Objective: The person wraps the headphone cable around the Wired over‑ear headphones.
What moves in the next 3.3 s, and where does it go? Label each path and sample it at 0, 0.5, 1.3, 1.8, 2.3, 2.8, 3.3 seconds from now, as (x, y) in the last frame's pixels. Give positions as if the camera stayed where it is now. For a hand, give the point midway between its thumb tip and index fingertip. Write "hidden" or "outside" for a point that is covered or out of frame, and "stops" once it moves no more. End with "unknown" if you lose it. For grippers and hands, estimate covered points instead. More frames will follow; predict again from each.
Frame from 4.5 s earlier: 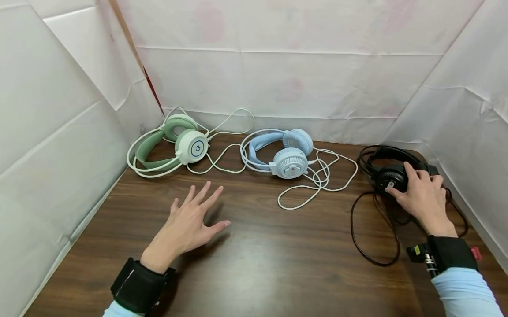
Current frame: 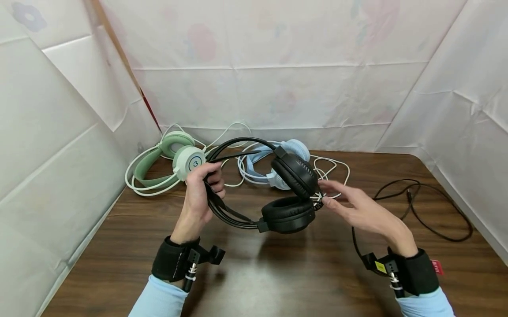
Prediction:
black wired over-ear headphones: (264, 187) (265, 188) (273, 199) (279, 205) (286, 221) (289, 227) (268, 179)
left hand: (204, 172) (206, 172) (219, 175) (236, 179) (248, 192) (240, 191) (224, 182)
right hand: (314, 191) (327, 200) (318, 214) (301, 214) (302, 198) (317, 167) (340, 163)

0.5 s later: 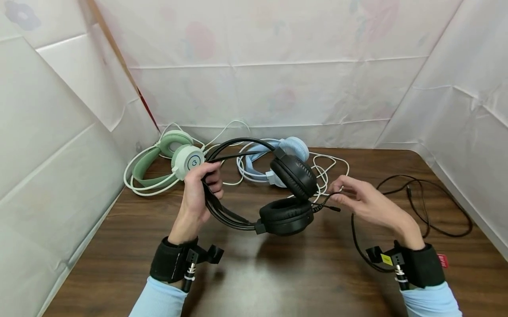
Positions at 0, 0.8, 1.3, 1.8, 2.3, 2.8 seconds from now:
black wired over-ear headphones: (264, 188) (272, 198) (278, 204) (285, 220) (288, 226) (267, 178)
left hand: (204, 172) (218, 175) (234, 178) (247, 192) (239, 190) (222, 181)
right hand: (326, 199) (317, 213) (300, 213) (301, 197) (316, 165) (339, 161)

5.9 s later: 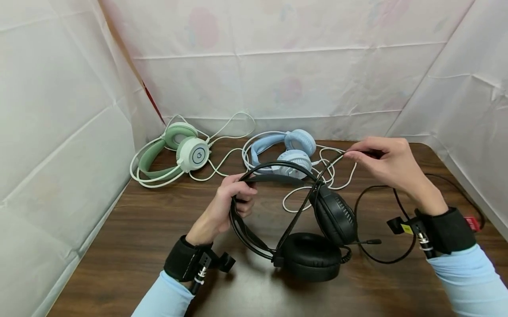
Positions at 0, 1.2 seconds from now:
black wired over-ear headphones: (294, 222) (271, 163)
left hand: (244, 193) (219, 172)
right hand: (343, 157) (332, 176)

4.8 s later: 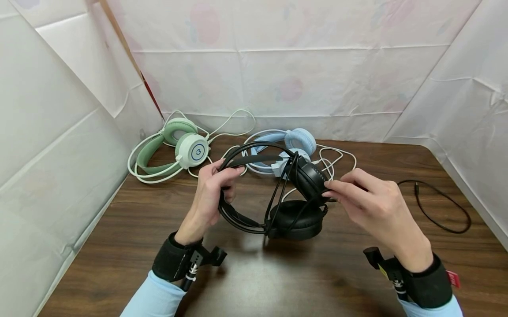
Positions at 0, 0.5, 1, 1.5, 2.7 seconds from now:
black wired over-ear headphones: (275, 193) (281, 207) (283, 228) (283, 228) (254, 152)
left hand: (233, 171) (238, 181) (240, 188) (237, 181) (206, 164)
right hand: (322, 192) (336, 177) (349, 163) (357, 154) (331, 169)

